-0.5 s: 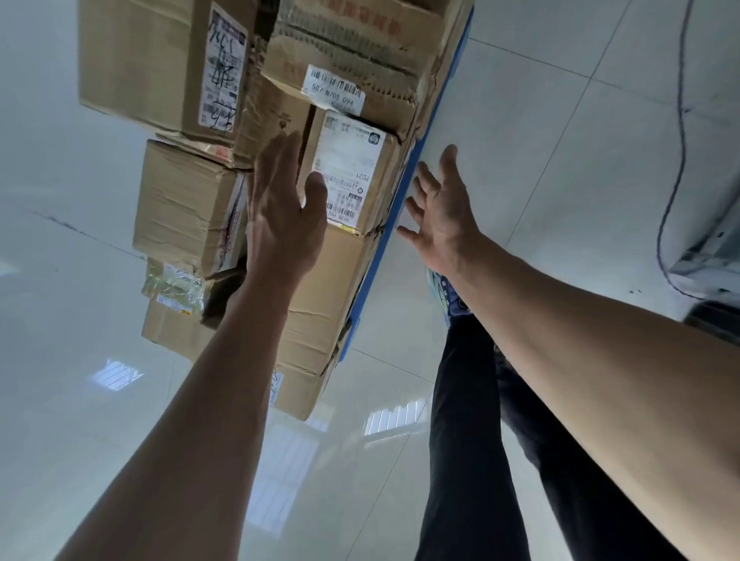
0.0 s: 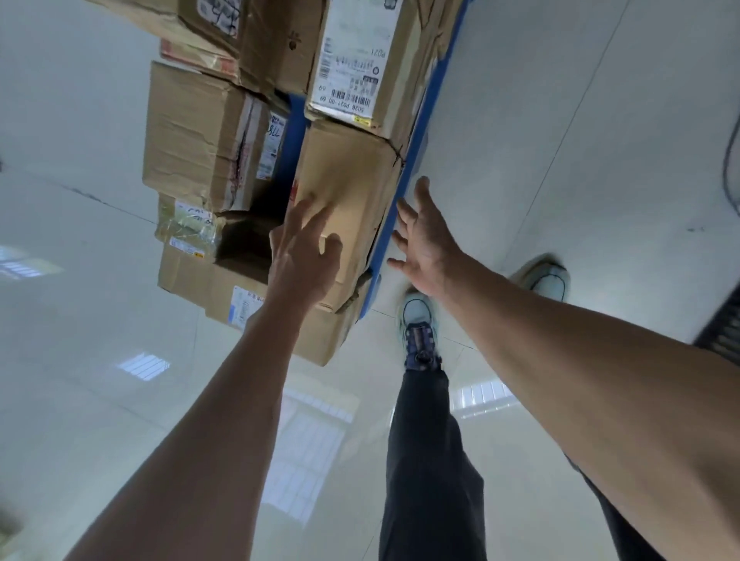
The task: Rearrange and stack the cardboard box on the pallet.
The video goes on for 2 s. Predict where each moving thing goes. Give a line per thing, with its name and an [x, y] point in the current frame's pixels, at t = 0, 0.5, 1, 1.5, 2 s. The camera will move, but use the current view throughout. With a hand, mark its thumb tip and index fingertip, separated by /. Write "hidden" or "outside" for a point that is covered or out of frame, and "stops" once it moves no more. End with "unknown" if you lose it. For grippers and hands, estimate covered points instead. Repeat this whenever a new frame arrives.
flat cardboard box with handwritten white and blue label: [249, 303] [249, 303] [249, 303] [245, 308] [235, 319]
left hand: [332, 234]/[331, 201] [319, 242]/[330, 209] [300, 289]/[300, 249] [290, 324]/[270, 280] [289, 322]/[266, 280]
right hand: [420, 177]/[396, 199] [386, 230]/[345, 240] [386, 276]/[371, 282] [369, 301]/[346, 301] [369, 305]/[354, 303]

